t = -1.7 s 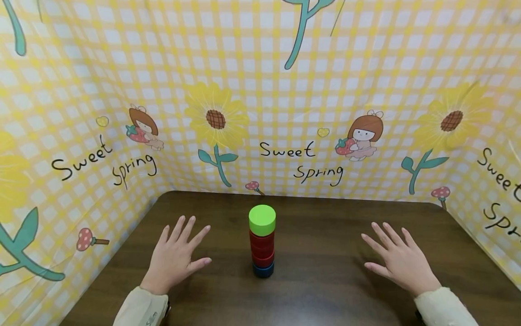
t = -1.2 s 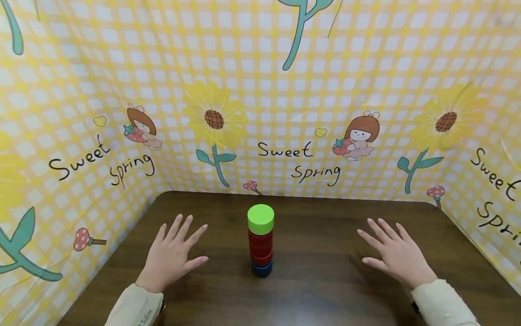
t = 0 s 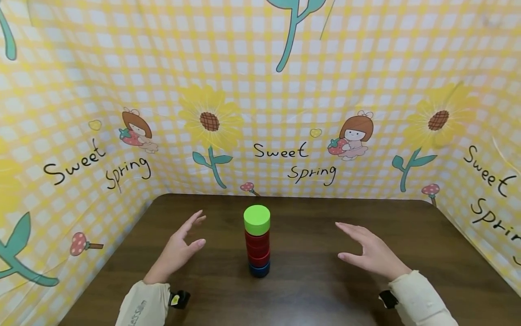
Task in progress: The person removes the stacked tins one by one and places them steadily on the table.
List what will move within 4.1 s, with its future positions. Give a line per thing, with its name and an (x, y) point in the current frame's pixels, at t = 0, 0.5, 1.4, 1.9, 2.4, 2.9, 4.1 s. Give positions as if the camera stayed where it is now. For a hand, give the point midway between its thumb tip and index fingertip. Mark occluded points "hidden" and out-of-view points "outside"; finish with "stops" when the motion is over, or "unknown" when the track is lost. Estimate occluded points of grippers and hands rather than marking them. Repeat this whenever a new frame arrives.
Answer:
green round tin: (257, 220) (257, 220) (257, 220) (257, 220) (257, 219) (257, 219) (279, 213)
left hand: (199, 223) (218, 223) (239, 222) (244, 225) (247, 226) stops
right hand: (327, 237) (313, 230) (275, 221) (256, 215) (252, 215) (252, 216) (272, 211)

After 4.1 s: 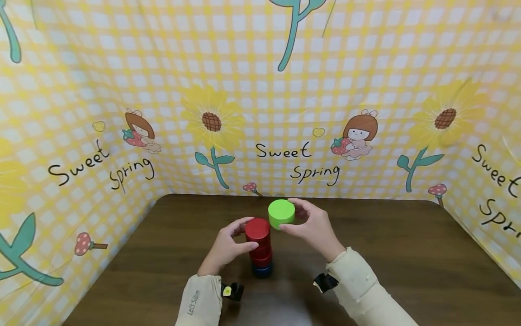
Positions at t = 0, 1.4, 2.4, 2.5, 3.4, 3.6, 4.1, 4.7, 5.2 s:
green round tin: (282, 214) (324, 219) (326, 233) (325, 234) (325, 249) (324, 251) (320, 256) (317, 262) (317, 263)
right hand: (274, 212) (316, 219) (318, 232) (318, 233) (315, 245) (315, 248) (311, 253) (310, 259) (310, 260)

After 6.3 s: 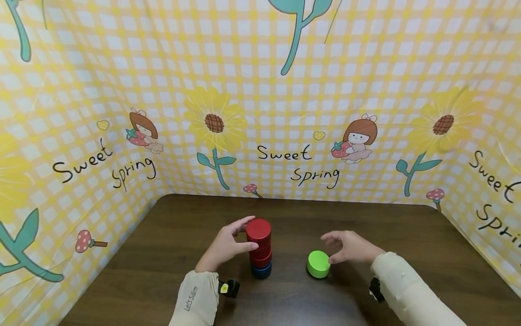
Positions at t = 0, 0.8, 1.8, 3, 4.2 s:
left hand: (248, 228) (247, 231) (248, 237) stops
right hand: (314, 248) (290, 227) (258, 225) (252, 228) (258, 230)

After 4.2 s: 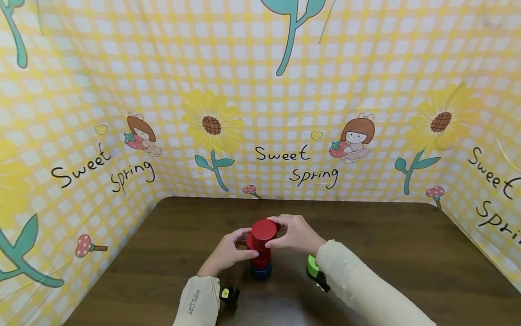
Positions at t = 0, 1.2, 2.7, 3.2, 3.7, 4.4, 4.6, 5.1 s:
red round tin: (264, 234) (296, 234) (340, 237) (345, 240) (344, 245) (349, 254) (348, 256) (347, 260)
right hand: (256, 231) (288, 232) (331, 236) (336, 239) (335, 244) (339, 253) (339, 255) (339, 258)

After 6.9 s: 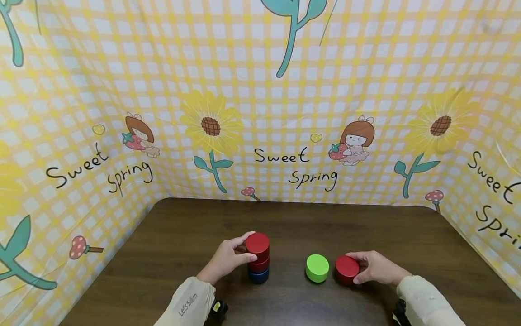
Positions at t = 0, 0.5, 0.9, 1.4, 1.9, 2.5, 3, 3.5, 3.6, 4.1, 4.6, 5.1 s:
red round tin: (258, 246) (258, 246) (258, 246) (258, 246) (258, 246) (258, 246) (258, 246) (258, 247) (258, 247) (257, 248) (260, 247) (269, 249)
left hand: (248, 242) (249, 242) (249, 241) (248, 242) (246, 245) (248, 251) stops
right hand: (338, 268) (344, 263) (340, 252) (319, 244) (290, 238) (267, 234) (255, 239) (251, 242) (250, 243) (247, 244) (250, 244) (261, 246)

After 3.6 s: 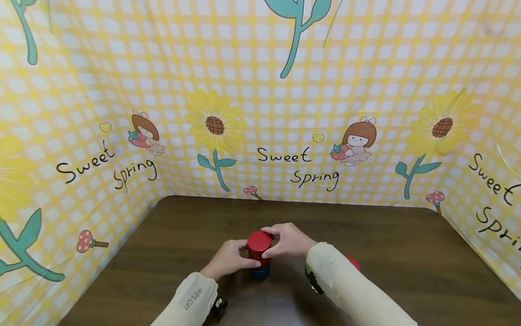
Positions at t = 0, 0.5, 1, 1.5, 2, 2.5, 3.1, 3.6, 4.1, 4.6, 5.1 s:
red round tin: (260, 244) (259, 245) (262, 244) (271, 246) (289, 245) (317, 251) (348, 253) (380, 254) (391, 260) (387, 263) (387, 268)
right hand: (252, 240) (250, 241) (253, 241) (263, 243) (280, 243) (307, 247) (338, 250) (368, 251) (381, 257) (378, 260) (378, 263)

